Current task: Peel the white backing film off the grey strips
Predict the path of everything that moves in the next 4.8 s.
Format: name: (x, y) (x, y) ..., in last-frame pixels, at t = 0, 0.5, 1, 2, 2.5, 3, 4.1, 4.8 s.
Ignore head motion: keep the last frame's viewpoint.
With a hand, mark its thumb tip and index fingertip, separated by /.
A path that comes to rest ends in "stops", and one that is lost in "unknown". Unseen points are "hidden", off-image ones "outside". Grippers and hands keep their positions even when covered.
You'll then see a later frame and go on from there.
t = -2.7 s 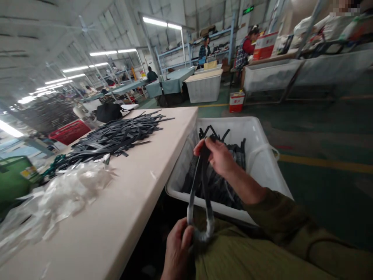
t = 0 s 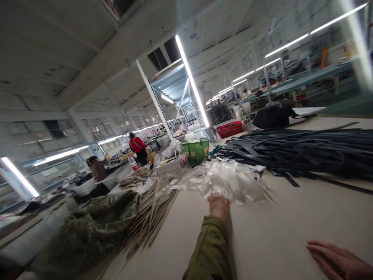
translucent white film strip: hidden (221, 196) (239, 240) outside (269, 267) (254, 227) (276, 270) outside

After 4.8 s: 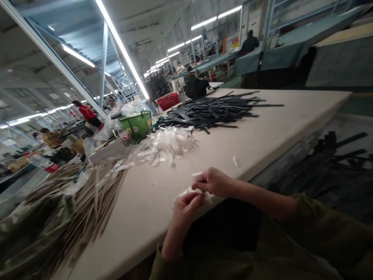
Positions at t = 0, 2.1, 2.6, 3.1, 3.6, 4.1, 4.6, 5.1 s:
translucent white film strip: (192, 193) hidden hidden hidden (192, 162) stops
bunch of dark grey strips: hidden hidden (217, 115) (219, 136) (224, 145) (225, 149) (223, 152) (217, 159)
right hand: (192, 188)/(200, 195) (208, 111)/(208, 107) (211, 115)/(212, 112) (209, 138)/(211, 134) (221, 132)/(222, 129) (234, 146)/(241, 146) (234, 150)/(236, 151) (215, 161)/(218, 157)

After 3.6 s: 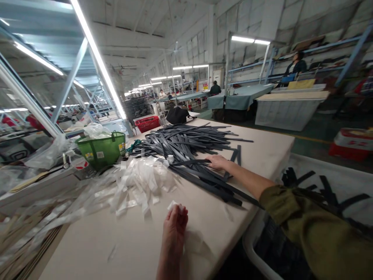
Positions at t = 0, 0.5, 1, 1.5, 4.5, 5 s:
translucent white film strip: (175, 207) (174, 208) (176, 209) (175, 208) (216, 221) (208, 216)
bunch of dark grey strips: (209, 179) (212, 186) (211, 190) (205, 199) (237, 232) (289, 275)
left hand: (179, 204)/(178, 206) (178, 205)/(177, 207) (178, 203)/(178, 205) (178, 206)/(177, 207) (221, 221)/(221, 216) (215, 209)/(214, 209)
right hand: (206, 164)/(206, 159) (222, 184)/(229, 183) (222, 189)/(224, 189) (202, 202)/(205, 196) (243, 242)/(242, 239) unknown

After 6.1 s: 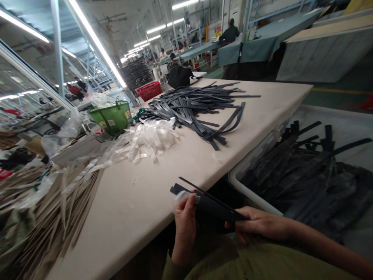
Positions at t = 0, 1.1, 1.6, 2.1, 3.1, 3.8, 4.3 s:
translucent white film strip: (184, 197) (198, 205) (193, 201) (199, 204) (206, 207) hidden hidden
bunch of dark grey strips: (220, 211) (224, 206) (266, 191) (259, 200) (245, 210) (247, 207) (241, 206)
single grey strip: hidden (204, 209) (231, 206) (229, 212) (199, 207) (201, 208) hidden
left hand: (192, 195)/(194, 195) (210, 207)/(210, 212) (193, 199)/(195, 203) (201, 201)/(202, 206) (212, 206)/(210, 209) (222, 208)/(222, 211) (219, 206)/(219, 208)
right hand: (233, 225)/(227, 229) (222, 214)/(219, 211) (255, 203)/(252, 207) (256, 215)/(258, 223) (253, 221)/(261, 229) (254, 214)/(264, 220) (249, 212)/(258, 218)

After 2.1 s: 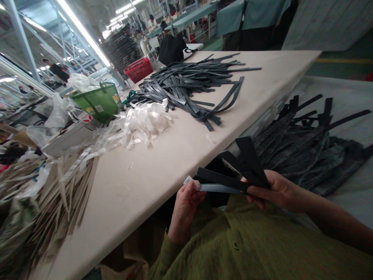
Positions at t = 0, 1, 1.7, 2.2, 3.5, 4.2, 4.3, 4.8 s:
translucent white film strip: (192, 183) (200, 185) hidden hidden (219, 189) (286, 228) (296, 233) (312, 238)
bunch of dark grey strips: (249, 175) (235, 185) (238, 183) (232, 181) (220, 198) outside (346, 126) (289, 141)
single grey strip: (220, 188) (193, 186) (194, 186) hidden (211, 185) (286, 228) (296, 233) (312, 238)
left hand: (194, 180)/(196, 185) (205, 183)/(204, 187) (215, 185)/(216, 187) (213, 183)/(212, 185) (217, 189)/(218, 192) (205, 187)/(209, 189) (224, 195)/(226, 198) (248, 207)/(252, 210)
right hand: (245, 189)/(247, 196) (243, 194)/(250, 201) (244, 188)/(253, 193) (240, 186)/(248, 191) (226, 196)/(224, 196) (345, 155)/(330, 168) (308, 149)/(302, 157) (268, 159)/(250, 162)

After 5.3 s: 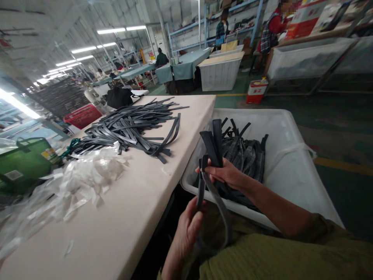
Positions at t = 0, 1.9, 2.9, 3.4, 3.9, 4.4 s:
bunch of dark grey strips: (216, 152) (190, 201) (188, 171) (179, 174) (170, 178) (124, 219)
translucent white film strip: hidden hidden hidden (87, 195) (90, 222) (87, 222)
left hand: (203, 211)/(205, 198) (181, 225)/(185, 216) (98, 214)/(95, 210) (103, 199)/(104, 199) (102, 233)/(108, 225) (100, 241)/(109, 234)
right hand: (202, 171)/(202, 173) (191, 199)/(191, 228) (180, 180)/(189, 190) unknown

